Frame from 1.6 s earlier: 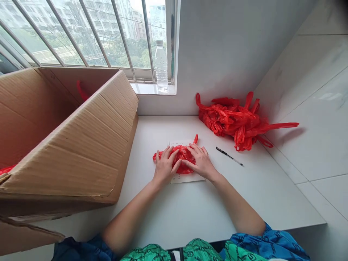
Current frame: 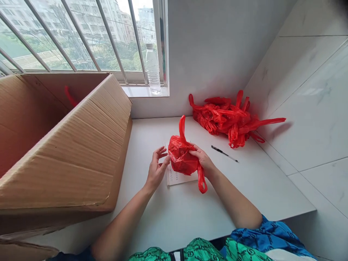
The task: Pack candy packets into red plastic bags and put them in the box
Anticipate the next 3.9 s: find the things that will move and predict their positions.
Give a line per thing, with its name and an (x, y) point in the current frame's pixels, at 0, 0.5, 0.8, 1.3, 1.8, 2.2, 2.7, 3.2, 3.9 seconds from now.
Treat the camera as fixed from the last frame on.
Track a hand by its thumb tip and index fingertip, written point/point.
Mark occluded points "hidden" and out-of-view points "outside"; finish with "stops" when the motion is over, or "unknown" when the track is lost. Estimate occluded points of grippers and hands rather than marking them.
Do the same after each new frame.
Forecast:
knotted red plastic bag: (183, 155) (174, 156) (174, 156) (173, 158) (171, 159) (179, 170) stops
left hand: (169, 156)/(168, 150) (164, 153)/(166, 150) (166, 154)/(165, 149) (165, 158)/(164, 151) (160, 157)/(160, 155) (176, 168)/(178, 161) (178, 169)/(179, 156) (180, 171)/(178, 156) (180, 171)/(178, 156)
right hand: (189, 151)/(184, 143) (183, 158)/(182, 147) (185, 159)/(183, 146) (191, 154)/(188, 145) (193, 156)/(187, 156) (177, 167)/(177, 154) (175, 170)/(176, 155) stops

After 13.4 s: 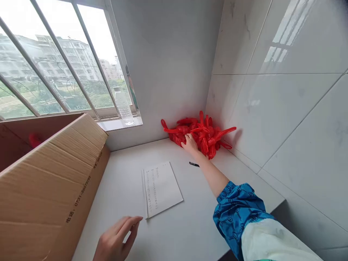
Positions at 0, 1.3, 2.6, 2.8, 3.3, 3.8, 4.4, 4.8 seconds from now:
knotted red plastic bag: (186, 136) (151, 193) (158, 198) (155, 197) (156, 196) (154, 201) (155, 195) (158, 197)
left hand: (136, 226)/(143, 223) (134, 192)/(136, 186) (147, 201)/(147, 187) (147, 199)/(147, 186) (147, 200)/(147, 183) (145, 206)/(147, 185) (148, 199)/(145, 181) (143, 190)/(143, 182)
right hand: (182, 142)/(183, 135) (166, 190)/(176, 194) (162, 198)/(164, 182) (162, 196)/(162, 183) (162, 199)/(160, 182) (160, 200)/(159, 185) (166, 192)/(159, 184) (165, 183)/(165, 180)

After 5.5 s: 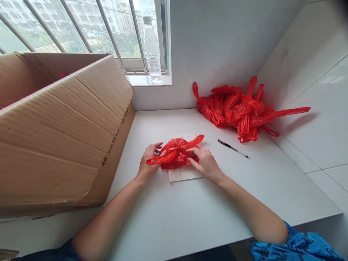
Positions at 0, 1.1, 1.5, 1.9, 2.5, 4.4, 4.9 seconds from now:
knotted red plastic bag: (176, 154) (181, 154) (183, 157) (181, 157) (182, 158) (18, 158) hidden
left hand: (165, 151)/(164, 147) (168, 152)/(172, 147) (181, 163)/(184, 145) (181, 165)/(183, 147) (181, 164)/(183, 148) outside outside/(3, 131)
right hand: (189, 158)/(186, 154) (192, 161)/(195, 163) (182, 160)/(185, 144) unknown

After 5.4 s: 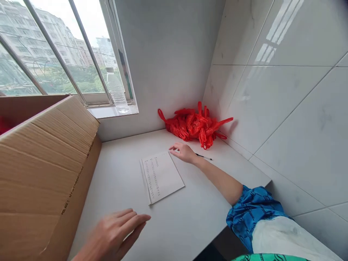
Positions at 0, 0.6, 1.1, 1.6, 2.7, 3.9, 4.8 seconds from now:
knotted red plastic bag: (173, 125) (168, 130) (156, 176) (156, 172) (166, 168) (160, 175) (159, 184)
right hand: (171, 152)/(170, 151) (169, 132)/(169, 128) (167, 167)/(170, 167) (173, 163)/(172, 163) (170, 167)/(166, 162) (164, 179)/(163, 170) (162, 173)/(161, 168)

